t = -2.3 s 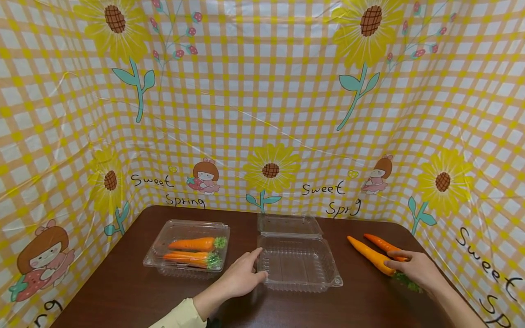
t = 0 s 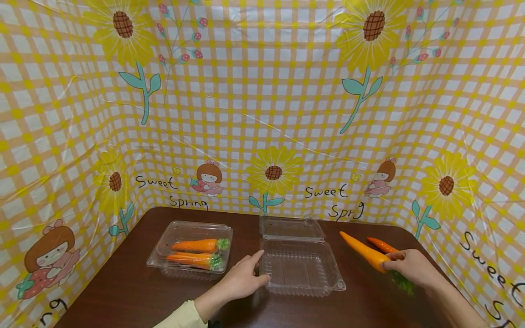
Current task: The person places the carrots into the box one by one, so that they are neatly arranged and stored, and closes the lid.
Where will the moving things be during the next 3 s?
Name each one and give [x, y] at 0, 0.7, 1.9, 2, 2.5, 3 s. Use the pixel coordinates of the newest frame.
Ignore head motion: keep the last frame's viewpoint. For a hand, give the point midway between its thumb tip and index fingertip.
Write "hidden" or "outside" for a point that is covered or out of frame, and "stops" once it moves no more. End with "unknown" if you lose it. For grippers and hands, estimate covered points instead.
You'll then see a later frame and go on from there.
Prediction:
light orange carrot: [372, 258] [352, 244] [304, 250] [304, 252] [299, 258] [299, 258]
right hand: [392, 258] [372, 245] [326, 248] [324, 249] [321, 254] [319, 251]

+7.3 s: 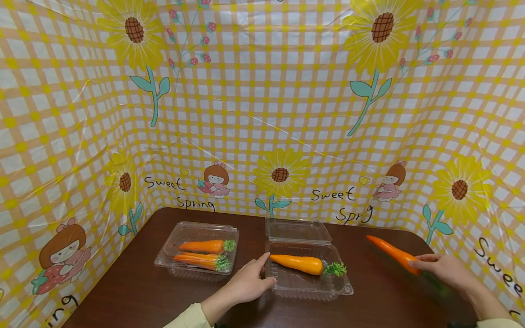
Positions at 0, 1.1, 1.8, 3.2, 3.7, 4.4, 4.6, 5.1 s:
dark orange carrot: [403, 258] [360, 241] [321, 251] [306, 280] stops
left hand: [288, 263] [287, 263] [287, 263] [287, 263] [288, 261] [284, 233] stops
right hand: [422, 258] [378, 239] [341, 249] [329, 281] [324, 270] [338, 233] [341, 235] [339, 241]

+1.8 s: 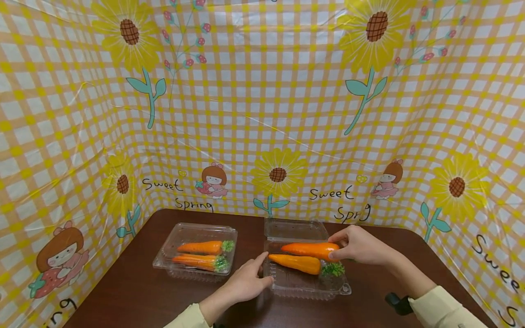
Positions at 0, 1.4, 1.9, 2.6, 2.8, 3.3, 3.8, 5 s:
dark orange carrot: [319, 251] [304, 279] stops
left hand: [286, 262] [286, 263] [286, 261] [282, 232] [283, 233] [284, 234] [285, 230] [281, 215]
right hand: [339, 248] [327, 280] [322, 269] [336, 232] [339, 234] [337, 240] [340, 235] [349, 226]

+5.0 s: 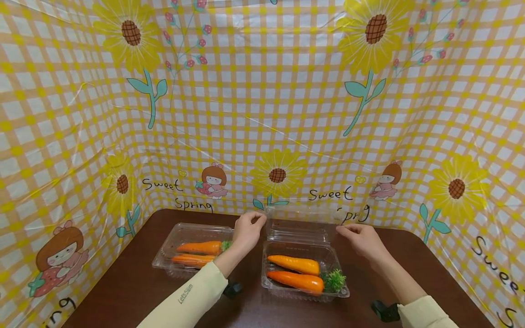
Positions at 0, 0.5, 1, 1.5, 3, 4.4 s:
left hand: [281, 216] [280, 230] [279, 248] [279, 260] [280, 279] [283, 281]
right hand: [348, 227] [350, 238] [351, 250] [354, 263] [354, 281] [352, 290]

